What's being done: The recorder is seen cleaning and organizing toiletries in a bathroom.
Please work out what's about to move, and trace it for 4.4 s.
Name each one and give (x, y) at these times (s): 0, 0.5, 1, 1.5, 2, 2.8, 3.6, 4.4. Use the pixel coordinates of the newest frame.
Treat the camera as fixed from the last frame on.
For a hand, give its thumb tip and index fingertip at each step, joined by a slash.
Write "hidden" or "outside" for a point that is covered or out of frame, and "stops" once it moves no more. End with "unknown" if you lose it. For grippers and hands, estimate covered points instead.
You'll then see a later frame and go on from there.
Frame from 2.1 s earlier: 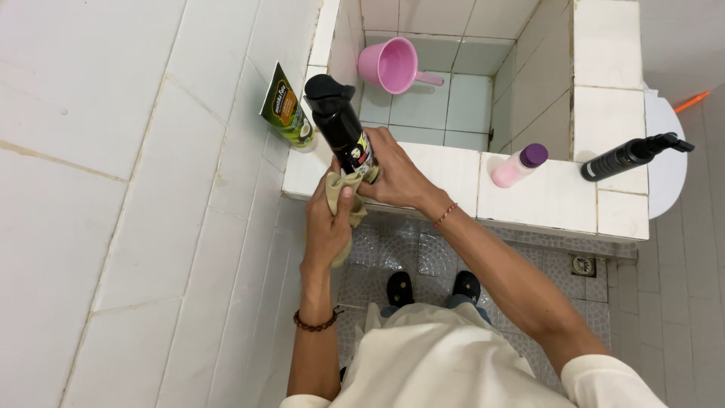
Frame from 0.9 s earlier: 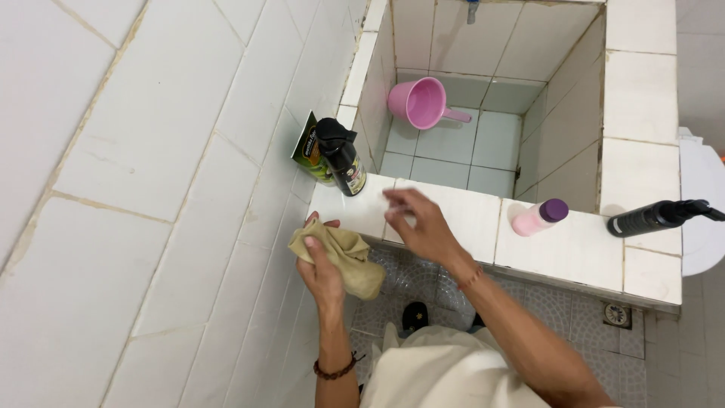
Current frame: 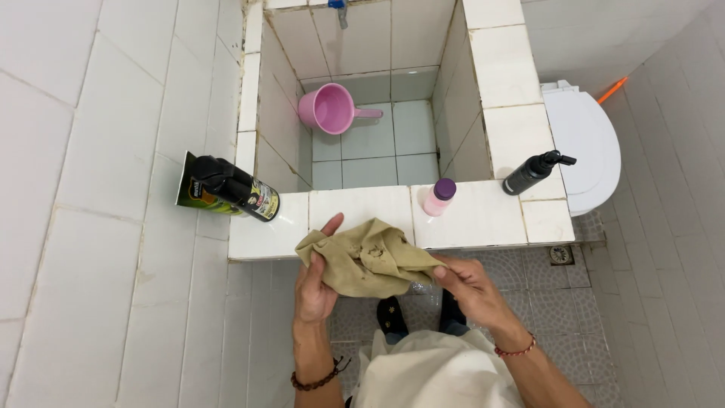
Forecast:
khaki cleaning cloth: (368, 260) (368, 273) (370, 274) (378, 294) (386, 265) (548, 258) (670, 193) (597, 201)
small black pump spray bottle: (534, 172) (534, 172) (534, 172) (534, 172) (534, 172) (534, 172) (613, 194) (614, 161)
left hand: (315, 251)/(339, 220) (340, 260)/(358, 249) (340, 278)/(361, 263) (362, 273)/(351, 267) (373, 261)/(380, 237) (473, 206)/(429, 173) (624, 198)/(609, 169) (643, 182)/(621, 156)
right hand: (432, 267)/(417, 266) (403, 270)/(399, 264) (406, 280)/(385, 256) (403, 286)/(411, 222) (421, 309)/(398, 281) (554, 264)/(559, 254) (681, 230)/(667, 203) (609, 232)/(611, 213)

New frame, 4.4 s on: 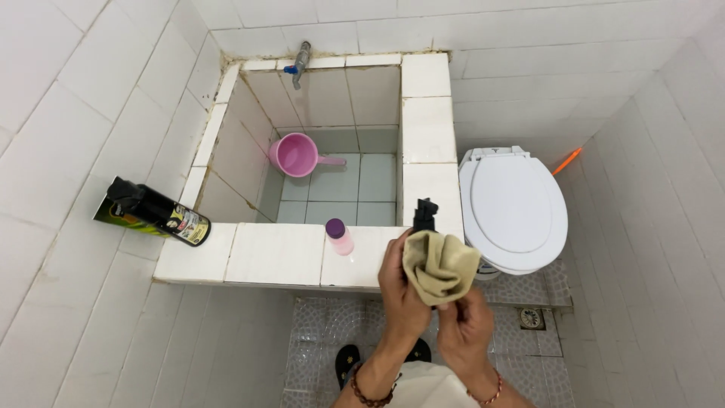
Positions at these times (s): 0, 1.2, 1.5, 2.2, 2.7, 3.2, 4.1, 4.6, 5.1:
khaki cleaning cloth: (439, 267) (465, 272) (445, 310) (462, 282) (443, 291) (460, 259) (397, 316) (345, 305) (322, 312)
small black pump spray bottle: (424, 232) (441, 263) (421, 269) (440, 259) (418, 235) (444, 279) (335, 289) (176, 258) (178, 249)
left hand: (428, 254)/(428, 229) (471, 291)/(435, 236) (417, 275)/(426, 235) (448, 274)/(425, 228) (419, 254)/(396, 214) (465, 288)/(432, 235) (377, 272)/(338, 261) (199, 248)/(157, 249) (204, 247)/(163, 247)
right hand: (445, 299)/(453, 280) (476, 276)/(461, 250) (463, 283)/(447, 292) (476, 292)/(459, 266) (455, 306)/(454, 270) (469, 288)/(442, 274) (416, 282)/(385, 277) (362, 278)/(348, 276) (340, 289)/(332, 286)

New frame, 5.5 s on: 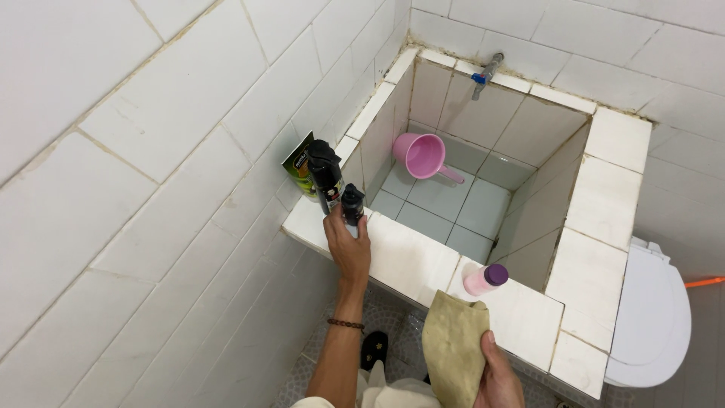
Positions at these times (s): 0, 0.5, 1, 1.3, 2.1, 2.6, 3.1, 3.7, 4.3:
khaki cleaning cloth: (454, 346) (531, 370) (493, 326) (501, 316) (454, 345) (401, 308) (402, 333) (438, 255) (483, 281)
pink bottle with purple cap: (484, 280) (468, 289) (470, 276) (470, 298) (419, 297) (394, 271) (341, 255) (334, 231) (339, 242)
left hand: (366, 218)/(342, 203) (481, 297)/(466, 258) (483, 287)/(492, 275) (476, 304)/(486, 294) (450, 290)/(426, 262) (339, 281)/(385, 238) (350, 251)/(339, 232) (352, 230)/(329, 206) (366, 308)/(357, 274)
right hand: (491, 334)/(469, 322) (581, 368)/(546, 341) (499, 355)/(487, 319) (513, 339)/(504, 290) (473, 319)/(441, 311) (407, 339)/(400, 308) (423, 292)/(399, 287) (451, 240)/(455, 221) (473, 293)/(478, 284)

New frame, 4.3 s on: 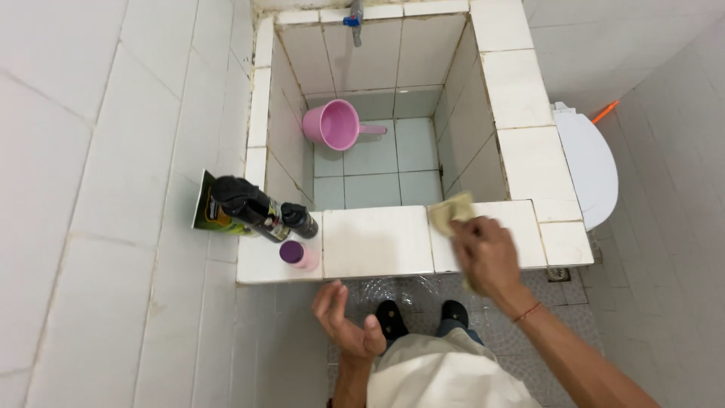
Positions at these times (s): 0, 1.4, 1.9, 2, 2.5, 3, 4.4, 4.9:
khaki cleaning cloth: (455, 221) (566, 236) (577, 213) (582, 212) (535, 216) (611, 234) (546, 159) (525, 178)
left hand: (368, 319)/(340, 291) (429, 239)/(415, 220) (426, 238)/(410, 221) (427, 239)/(411, 222) (430, 242)/(416, 221) (430, 240)/(413, 216) (445, 244)/(418, 219) (541, 227)/(508, 202)
right hand: (453, 238)/(453, 226) (537, 224)/(539, 225) (575, 182)/(578, 173) (573, 195)/(577, 185) (516, 196)/(509, 199) (581, 218)/(581, 217) (533, 176)/(538, 160) (523, 204)/(518, 185)

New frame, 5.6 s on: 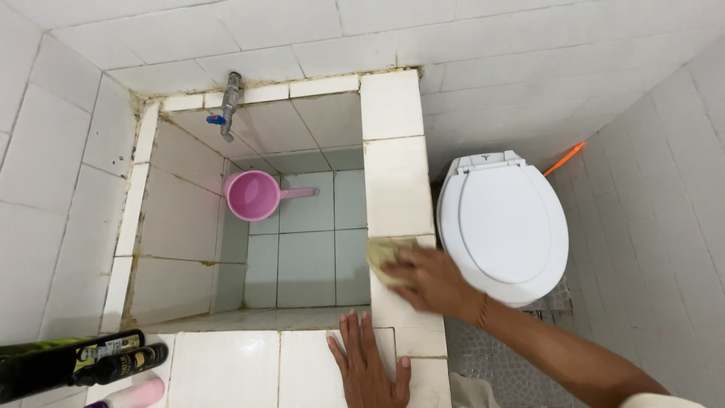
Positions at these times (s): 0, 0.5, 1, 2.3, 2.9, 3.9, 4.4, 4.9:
khaki cleaning cloth: (389, 260) (386, 127) (371, 120) (378, 89) (370, 236) (369, 167) (376, 262) (409, 339)
left hand: (404, 352)/(362, 317) (429, 324)/(386, 287) (439, 319)/(391, 282) (438, 311)/(388, 278) (435, 310)/(387, 278) (425, 309)/(372, 284) (403, 321)/(357, 292) outside
right hand: (392, 290)/(383, 268) (381, 146)/(381, 133) (371, 134)/(370, 124) (370, 95)/(360, 82) (380, 251)/(372, 249) (371, 149)/(365, 145) (377, 271)/(375, 267) (420, 333)/(413, 316)

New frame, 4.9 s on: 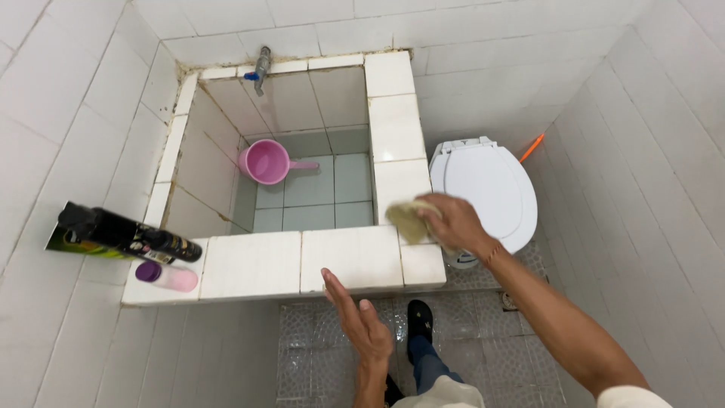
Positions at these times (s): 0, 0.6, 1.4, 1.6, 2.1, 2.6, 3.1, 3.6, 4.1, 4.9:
khaki cleaning cloth: (411, 220) (378, 359) (411, 334) (441, 317) (595, 340) (644, 348) (634, 344) (649, 377) (689, 398) (650, 388)
left hand: (362, 299)/(328, 275) (358, 327)/(338, 301) (387, 316)/(396, 316) (441, 328)/(436, 319) outside/(592, 368) (693, 383)/(623, 330) (638, 332)/(625, 309) (646, 390)/(633, 361) (706, 387)/outside outside/(650, 399)
right hand: (419, 212)/(413, 204) (366, 339)/(361, 335) (416, 339)/(410, 318) (448, 315)/(444, 295) (594, 317)/(585, 322) (635, 339)/(637, 338) (637, 391)/(615, 321) (707, 369)/(673, 339) (706, 401)/(700, 373) (649, 366)/(670, 367)

